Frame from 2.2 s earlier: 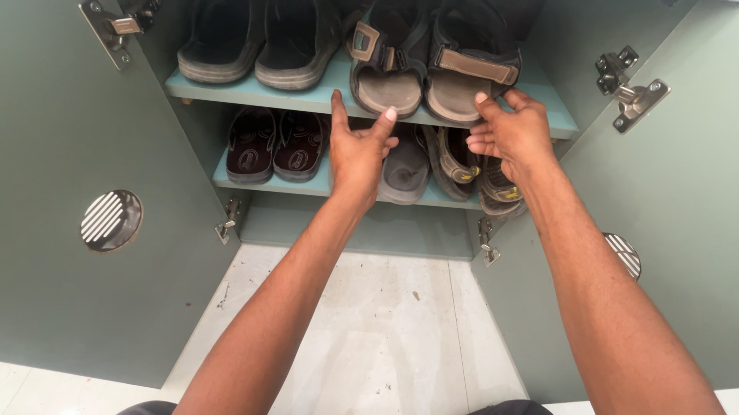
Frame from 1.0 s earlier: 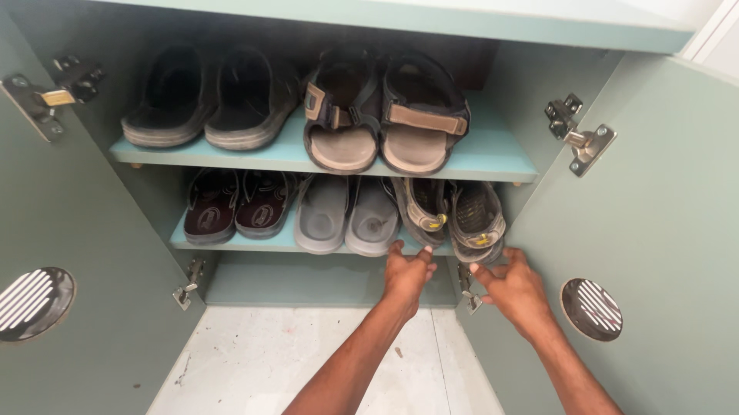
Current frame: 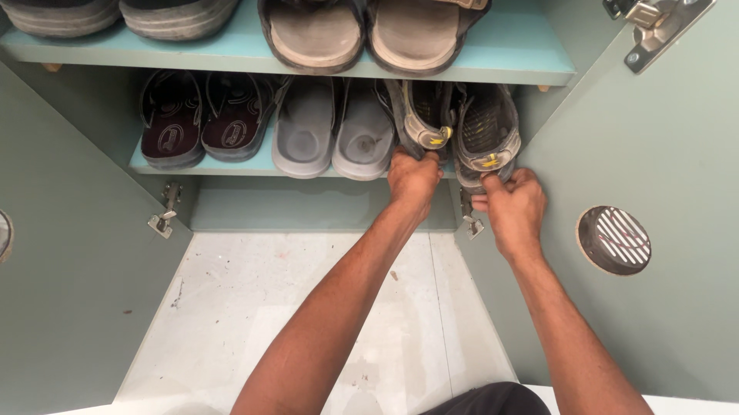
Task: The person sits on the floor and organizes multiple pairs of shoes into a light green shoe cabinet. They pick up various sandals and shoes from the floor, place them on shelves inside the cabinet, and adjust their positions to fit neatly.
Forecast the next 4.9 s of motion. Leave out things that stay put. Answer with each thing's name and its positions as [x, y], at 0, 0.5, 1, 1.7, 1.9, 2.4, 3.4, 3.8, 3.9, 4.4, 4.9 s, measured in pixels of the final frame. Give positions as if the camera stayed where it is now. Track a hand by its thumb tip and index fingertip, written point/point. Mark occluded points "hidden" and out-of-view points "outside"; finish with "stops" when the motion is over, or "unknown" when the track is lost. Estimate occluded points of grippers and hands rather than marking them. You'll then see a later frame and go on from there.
grey sport sandal with yellow logo: [423, 118] [427, 119] [430, 139] [422, 210] [409, 250] [331, 303] [260, 268] [261, 232] [259, 229] [239, 206] [215, 197]
grey sport sandal with yellow logo: [485, 134] [492, 141] [497, 170] [496, 258] [488, 290] [413, 317] [333, 279] [325, 241] [325, 235] [307, 207] [294, 204]
left hand: [434, 153]/[420, 150] [436, 164]/[420, 157] [435, 201]/[423, 192] [421, 296]/[413, 278] [402, 348]/[398, 331] [324, 389]/[320, 364] [262, 327]/[261, 316] [265, 282]/[264, 273] [259, 269]/[259, 260] [236, 240]/[239, 233] [217, 233]/[224, 226]
right hand: [488, 172]/[493, 181] [493, 189]/[498, 193] [499, 238]/[506, 239] [494, 344]/[502, 338] [487, 385]/[495, 373] [423, 393]/[430, 383] [343, 331]/[351, 332] [335, 277]/[343, 277] [328, 265]/[336, 265] [309, 235]/[318, 236] [299, 237]/[305, 236]

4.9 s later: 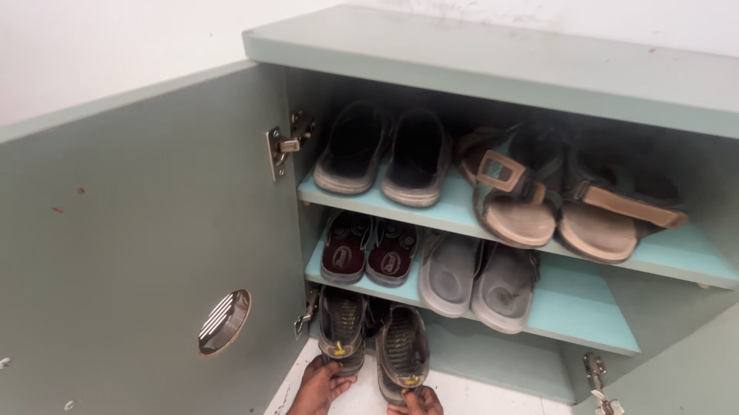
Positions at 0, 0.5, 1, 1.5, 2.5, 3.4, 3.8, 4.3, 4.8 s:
grey sport sandal with yellow logo: [402, 349] [407, 345] [405, 344] [404, 334] [403, 333] [386, 335] stops
left hand: [337, 365]/[340, 356] [340, 366]/[340, 355] [345, 359]/[334, 356] [346, 350]/[337, 350] [356, 356]/[341, 352] [348, 292]/[320, 286] [352, 291]/[325, 289] [354, 290]/[326, 287] [439, 308]/[405, 289]
right hand: [404, 387]/[406, 386] [408, 371]/[406, 371] [400, 358]/[398, 367] [398, 349]/[401, 362] [402, 354]/[409, 365] [391, 308]/[413, 302] [388, 304]/[414, 295] [397, 307]/[421, 300] [490, 314]/[517, 303]

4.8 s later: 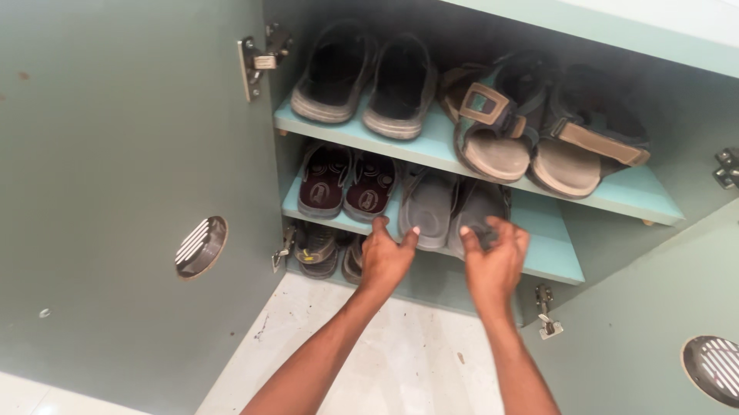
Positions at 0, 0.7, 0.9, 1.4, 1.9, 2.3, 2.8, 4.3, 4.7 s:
light grey flip-flop: [427, 207] [446, 217] [466, 231] [516, 240] [519, 239] [519, 238] [519, 246] [468, 370] [468, 323]
light grey flip-flop: [478, 214] [493, 230] [513, 246] [568, 254] [569, 251] [569, 251] [571, 260] [521, 381] [512, 329]
left hand: [414, 229]/[380, 212] [434, 238]/[410, 217] [454, 253]/[430, 229] [502, 264]/[469, 239] [503, 265]/[469, 245] [503, 264]/[469, 245] [504, 276]/[467, 252] outside/[412, 410] [452, 378]/[419, 352]
right hand: [463, 234]/[489, 223] [492, 251]/[506, 254] [511, 270]/[527, 269] [565, 274]/[578, 267] [564, 272]/[579, 264] [565, 273]/[575, 265] [565, 289]/[574, 281] outside [509, 381]/[522, 369]

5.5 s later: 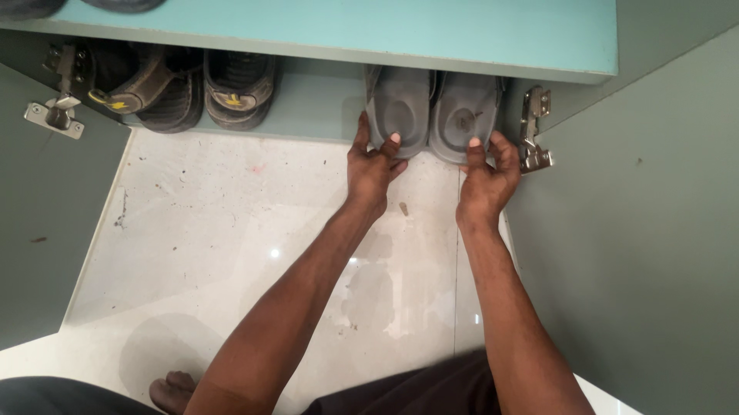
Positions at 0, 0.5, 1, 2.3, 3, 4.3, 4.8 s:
light grey flip-flop: [400, 110] [393, 100] [366, 122] stops
light grey flip-flop: [466, 115] [460, 107] [429, 124] stops
maroon flip-flop: [25, 7] [25, 7] [25, 7] outside outside outside outside
maroon flip-flop: [122, 5] [122, 5] [122, 5] outside outside outside outside
left hand: [399, 137]/[364, 117] [400, 125]/[343, 110] [214, 72]/[134, 39] outside outside outside outside
right hand: [473, 142]/[488, 134] [469, 146]/[485, 139] [379, 94]/[406, 75] outside outside outside outside

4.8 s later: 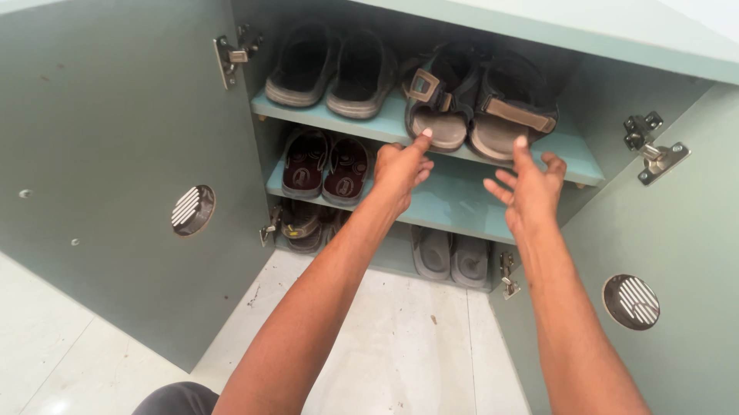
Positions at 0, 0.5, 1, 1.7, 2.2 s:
tan sandal with buckle: [441, 97] [441, 92] [443, 113] [459, 150] [449, 207]
tan sandal with velcro strap: [512, 108] [519, 103] [529, 129] [575, 186] [577, 254]
left hand: [428, 132]/[417, 151] [437, 124]/[425, 135] [437, 150]/[419, 150] [447, 206]/[425, 178] [432, 288]/[406, 245]
right hand: [518, 142]/[542, 152] [513, 137]/[525, 142] [519, 162]/[532, 163] [544, 224]/[546, 214] [532, 300]/[541, 275]

